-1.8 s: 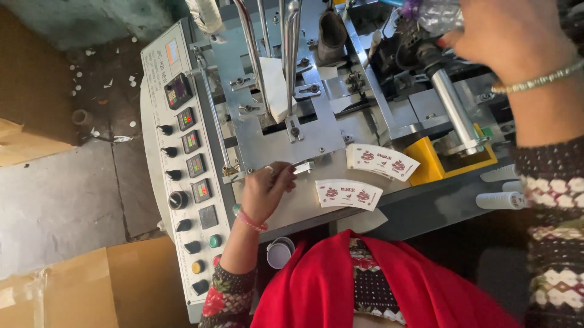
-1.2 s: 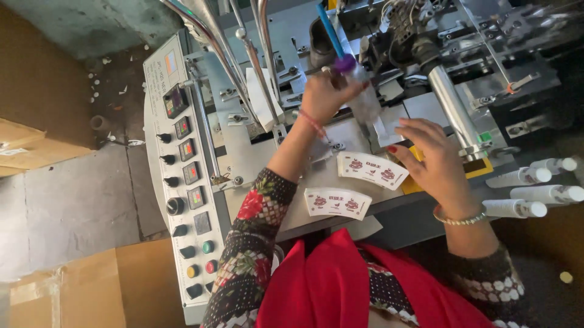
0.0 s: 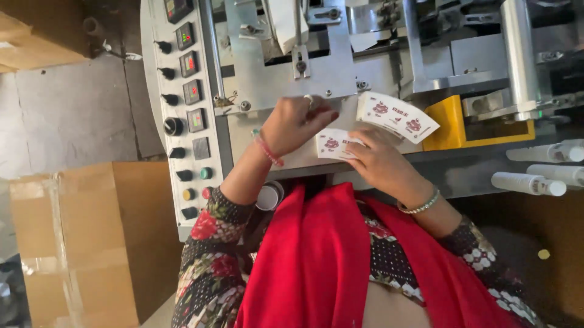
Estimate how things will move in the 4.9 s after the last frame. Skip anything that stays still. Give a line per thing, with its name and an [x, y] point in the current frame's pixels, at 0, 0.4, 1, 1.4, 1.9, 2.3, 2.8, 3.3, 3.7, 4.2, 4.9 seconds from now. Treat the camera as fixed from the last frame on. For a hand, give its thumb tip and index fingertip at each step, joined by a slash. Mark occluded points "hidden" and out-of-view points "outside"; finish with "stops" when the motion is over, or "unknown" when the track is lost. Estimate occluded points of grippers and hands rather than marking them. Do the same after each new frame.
stack of printed paper cup blanks: [345, 146] [353, 134] [349, 194] [347, 203] [333, 191] [320, 167] [284, 152] [273, 157] [273, 157] [273, 157] [283, 151]
left hand: [335, 114]/[330, 111] [317, 163]/[322, 167] [341, 208]/[343, 196] [350, 214]/[342, 192] [338, 194]/[332, 184] [305, 164]/[304, 155] [286, 149]/[282, 148] [327, 209]/[330, 197] [336, 220]/[331, 196] [317, 196]/[310, 187] [285, 166]/[268, 143]
right hand: [349, 161]/[350, 149] [349, 154]/[356, 140] [360, 198]/[355, 190] [354, 208]/[344, 190] [326, 177]/[343, 182] [331, 157]/[330, 141] [348, 156]/[355, 144] [346, 204]/[341, 187] [338, 208]/[323, 199] [297, 181]/[317, 177] [347, 136]/[349, 124]

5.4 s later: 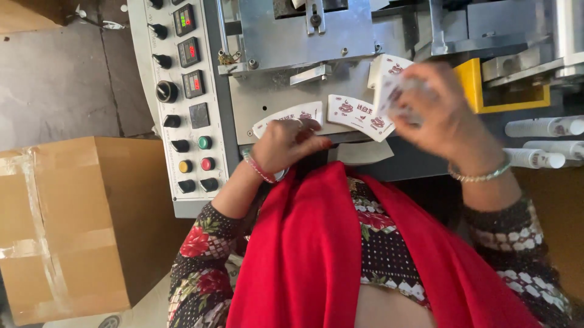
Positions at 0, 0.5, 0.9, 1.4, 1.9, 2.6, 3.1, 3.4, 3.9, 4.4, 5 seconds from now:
stack of printed paper cup blanks: [290, 117] [290, 117] [290, 117] [298, 129] [294, 118] [287, 123] [287, 123] [287, 123] [298, 124] [294, 117] [286, 120]
left hand: [325, 143]/[312, 135] [349, 191]/[343, 175] [336, 176]/[332, 157] [297, 135]/[292, 122] [295, 133]/[275, 106] [337, 174]/[339, 163] [345, 183]/[339, 158] [336, 172]/[325, 160] [294, 134]/[288, 129] [297, 133]/[274, 111] [331, 168]/[327, 167]
right hand: [390, 120]/[402, 106] [364, 176]/[360, 168] [358, 175]/[339, 155] [315, 120]/[297, 100] [351, 127]/[352, 109] [360, 174]/[358, 152] [354, 169]/[344, 159] [324, 151]/[347, 148] [309, 116]/[299, 100] [344, 128]/[349, 111] [348, 172]/[346, 160]

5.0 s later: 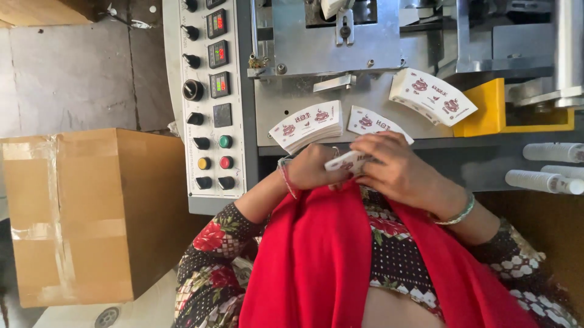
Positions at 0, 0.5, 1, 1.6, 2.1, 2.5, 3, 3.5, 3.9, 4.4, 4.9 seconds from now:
stack of printed paper cup blanks: [307, 125] [307, 125] [307, 125] [303, 121] [328, 109] [332, 105] [332, 105] [332, 105] [332, 105] [335, 120] [348, 116]
left hand: [347, 175]/[343, 173] [355, 201]/[348, 175] [333, 178]/[333, 168] [304, 147]/[306, 124] [314, 129]/[330, 110] [365, 152]/[359, 136] [365, 185]/[362, 176] [358, 184]/[353, 157] [339, 162]/[340, 147] [333, 129]/[321, 99] [332, 136]/[340, 97]
right hand: [365, 179]/[364, 167] [366, 179]/[358, 171] [357, 168]/[347, 161] [323, 121]/[319, 103] [383, 155]/[388, 148] [403, 162]/[413, 159] [382, 177]/[379, 167] [358, 172]/[368, 158] [340, 143]/[357, 142] [344, 130]/[352, 100] [354, 138]/[359, 105]

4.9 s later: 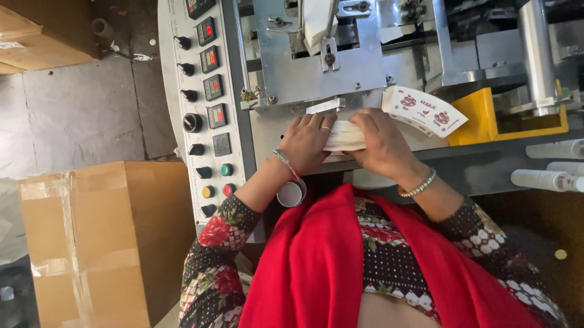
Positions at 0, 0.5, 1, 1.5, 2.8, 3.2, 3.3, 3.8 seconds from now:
stack of printed paper cup blanks: [343, 136] [350, 138] [345, 148] [330, 100] hidden hidden outside outside
left hand: [329, 156]/[333, 118] [333, 156]/[334, 120] [328, 154]/[332, 130] [340, 129]/[338, 73] [265, 101]/[264, 97] [286, 84]/[285, 82] [288, 61]/[292, 64] [300, 39]/[296, 39]
right hand: [351, 157]/[352, 125] [356, 159]/[359, 111] [343, 176]/[348, 118] [339, 140]/[340, 105] unknown

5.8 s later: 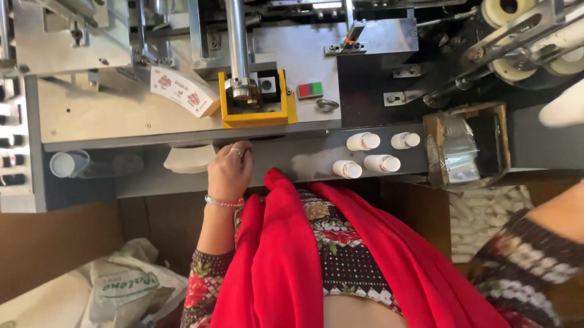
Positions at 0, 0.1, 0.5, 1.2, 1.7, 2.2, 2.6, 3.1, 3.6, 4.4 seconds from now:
stack of printed paper cup blanks: [184, 91] [184, 91] [184, 91] [184, 91] [184, 91] [184, 91] [184, 91] [184, 94] [130, 172] [131, 179]
long stack of nested white paper cups: hidden [520, 66] [386, 102] [354, 58] [341, 75] stops
stack of nested white paper cups: hidden [527, 122] [425, 133] [377, 108] [353, 96] stops
left hand: [247, 151]/[249, 145] [252, 149]/[254, 144] [273, 156]/[274, 153] [256, 166]/[257, 165] [249, 173]/[248, 172] [231, 173]/[229, 172] [188, 152]/[187, 152] [134, 160]/[137, 156] [140, 183]/[146, 178] [154, 189]/[157, 176]

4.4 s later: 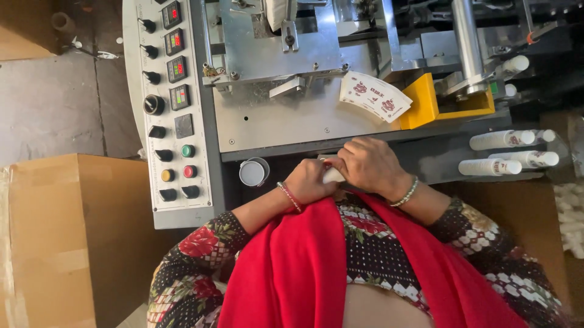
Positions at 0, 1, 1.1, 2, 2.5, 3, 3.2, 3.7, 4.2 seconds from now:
stack of printed paper cup blanks: [334, 175] [310, 127] [316, 122] [304, 124] [304, 124] [309, 128] [310, 130] [297, 128] [297, 128]
left hand: [338, 187]/[330, 174] [301, 116]/[294, 118] [313, 123]/[308, 126] [333, 180]/[327, 161] [320, 169]/[315, 161] [313, 141]/[301, 118] [304, 148]/[298, 122] [330, 145]/[323, 140] [331, 186]/[328, 180]
right hand: [329, 162]/[347, 164] [371, 101]/[380, 89] [371, 107]/[380, 96] [337, 175]/[327, 156] [311, 149]/[327, 148] [315, 118]/[313, 107] [357, 105]/[360, 89] [352, 138]/[358, 125] [345, 177]/[345, 172]

